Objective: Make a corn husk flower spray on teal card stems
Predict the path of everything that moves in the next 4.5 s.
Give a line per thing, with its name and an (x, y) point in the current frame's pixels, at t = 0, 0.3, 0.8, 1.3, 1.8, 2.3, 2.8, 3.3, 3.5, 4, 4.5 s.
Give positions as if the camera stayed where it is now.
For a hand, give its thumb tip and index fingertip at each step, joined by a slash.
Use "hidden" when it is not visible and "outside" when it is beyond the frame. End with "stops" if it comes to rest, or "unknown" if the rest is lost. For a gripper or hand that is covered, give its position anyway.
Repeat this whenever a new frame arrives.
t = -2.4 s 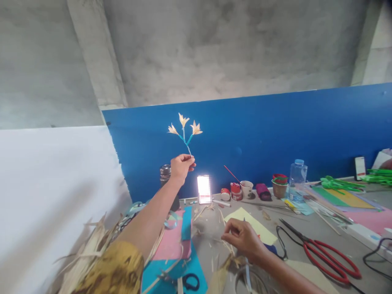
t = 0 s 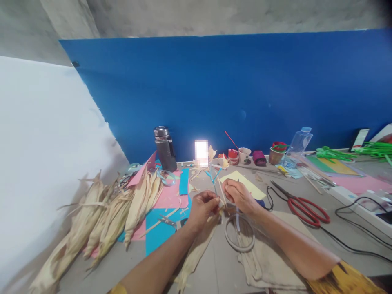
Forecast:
corn husk flower spray with teal stems: (212, 175) (209, 173) (211, 171) (202, 171) (217, 176) (220, 171) (220, 170) (213, 177) (210, 177) (210, 181) (213, 172)
left hand: (221, 199)/(216, 202) (219, 196)/(214, 198) (217, 195)/(216, 194) (217, 194)/(213, 198) (219, 198)/(218, 202) (197, 185)/(198, 199) (200, 181)/(199, 183) (199, 175)/(197, 183) (199, 177)/(196, 183) (197, 176)/(195, 183) (206, 193)/(204, 193)
right hand: (225, 187)/(226, 194) (220, 185)/(224, 197) (218, 189)/(219, 192) (216, 192)/(218, 198) (214, 195)/(217, 196) (218, 191)/(218, 195) (218, 191)/(217, 195) (216, 197)/(216, 202) (216, 197)/(216, 203) (216, 198)/(215, 203) (214, 193)/(216, 197)

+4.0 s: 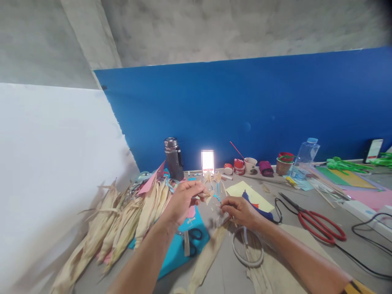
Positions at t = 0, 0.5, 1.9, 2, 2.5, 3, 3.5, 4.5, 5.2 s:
corn husk flower spray with teal stems: (217, 190) (221, 181) (182, 134) (181, 134) (182, 148) (185, 163) (181, 163) (191, 156) (211, 152)
left hand: (205, 186)/(204, 192) (214, 202)/(212, 203) (187, 156)/(188, 158) (186, 157)/(188, 159) (187, 175)/(188, 177) (190, 186)/(191, 190) (189, 186)/(190, 188) (188, 190)/(190, 187) (189, 190)/(192, 188)
right hand: (223, 208)/(222, 213) (221, 202)/(223, 207) (219, 198)/(216, 199) (220, 199)/(216, 199) (218, 204)/(215, 206) (209, 191)/(205, 194) (188, 177)/(187, 177) (193, 168)/(192, 169) (215, 166)/(215, 168)

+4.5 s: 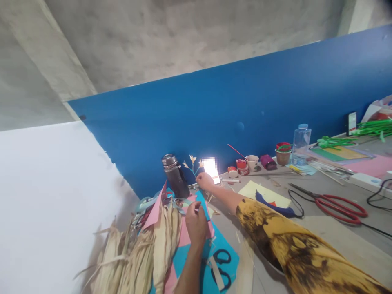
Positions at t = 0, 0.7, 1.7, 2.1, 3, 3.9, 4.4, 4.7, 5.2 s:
corn husk flower spray with teal stems: (194, 169) (213, 160) (226, 159) stops
left hand: (200, 208)/(201, 203) (201, 207)/(203, 204) (205, 209)/(206, 207) (204, 208)/(205, 207) (204, 208)/(205, 208) (203, 205)/(205, 205) (208, 211)/(211, 219) (207, 209)/(212, 221) (206, 212)/(211, 211)
right hand: (197, 180)/(196, 182) (220, 173)/(220, 175) (231, 170)/(231, 170) (232, 173)/(230, 173) (227, 170)/(229, 170) (239, 188)/(234, 191) (238, 211)/(241, 222) (246, 207)/(248, 216) (261, 191)/(254, 192)

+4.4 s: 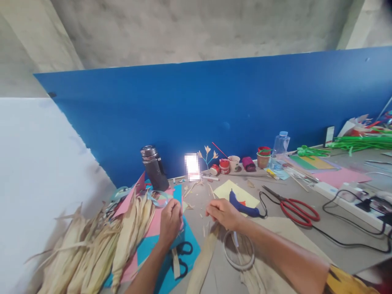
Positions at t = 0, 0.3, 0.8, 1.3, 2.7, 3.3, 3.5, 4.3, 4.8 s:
teal card strip: (178, 195) (178, 195) (178, 195) (178, 195) (178, 195) (178, 195) (175, 198) (218, 209) (219, 209)
left hand: (179, 206)/(180, 214) (178, 204)/(180, 216) (176, 207)/(181, 207) (176, 199)/(181, 199) (174, 206)/(170, 209) (170, 206)/(169, 209) (168, 203)/(169, 204) (215, 224)/(212, 227) (210, 214)/(211, 220)
right hand: (206, 208)/(207, 218) (215, 205)/(216, 213) (233, 191)/(227, 191) (228, 190)/(228, 194) (229, 189)/(229, 196) (226, 193)/(228, 201) (226, 194)/(227, 202) (220, 200)/(221, 206) (219, 196)/(226, 205)

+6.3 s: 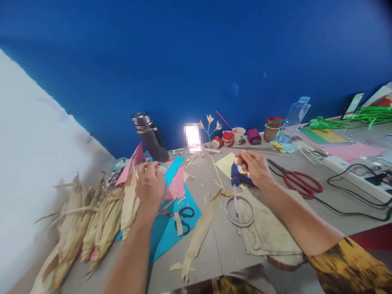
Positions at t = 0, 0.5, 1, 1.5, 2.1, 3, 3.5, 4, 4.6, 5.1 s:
left hand: (159, 170)/(161, 165) (194, 193)/(200, 195) (203, 197)/(205, 201) (206, 179)/(207, 186) (206, 180)/(205, 191) (207, 180)/(206, 189) (184, 168)/(183, 171) (180, 170)/(176, 171) (194, 173)/(194, 175) (212, 186)/(213, 191)
right hand: (240, 151)/(236, 158) (238, 153)/(235, 160) (231, 161)/(229, 168) (212, 193)/(212, 198) (213, 198)/(215, 199) (213, 195)/(216, 198) (211, 199)/(213, 200) (211, 198)/(214, 201) (208, 197)/(212, 201) (214, 181)/(214, 187)

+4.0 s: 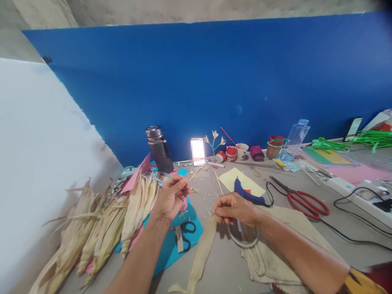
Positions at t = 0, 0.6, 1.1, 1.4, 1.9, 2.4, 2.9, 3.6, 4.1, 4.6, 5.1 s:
single long corn husk piece: (203, 251) (203, 251) (203, 251) (203, 251) (203, 251) (203, 251) (203, 251) (203, 251) (203, 251) (204, 254) (190, 213)
left hand: (187, 181)/(183, 182) (199, 185)/(199, 187) (216, 200)/(217, 204) (228, 216)/(227, 222) (227, 216)/(223, 223) (217, 214)/(217, 223) (219, 215)/(219, 224) (168, 193)/(170, 191) (203, 225)/(200, 232) (210, 222)/(209, 223) (196, 189)/(193, 185)
right hand: (215, 212)/(217, 216) (212, 211)/(215, 215) (218, 194)/(218, 200) (225, 185)/(223, 191) (225, 184)/(223, 192) (225, 188)/(227, 196) (226, 185)/(228, 194) (241, 169)/(241, 174) (246, 182)/(252, 189) (266, 183)/(267, 188) (262, 175)/(259, 173)

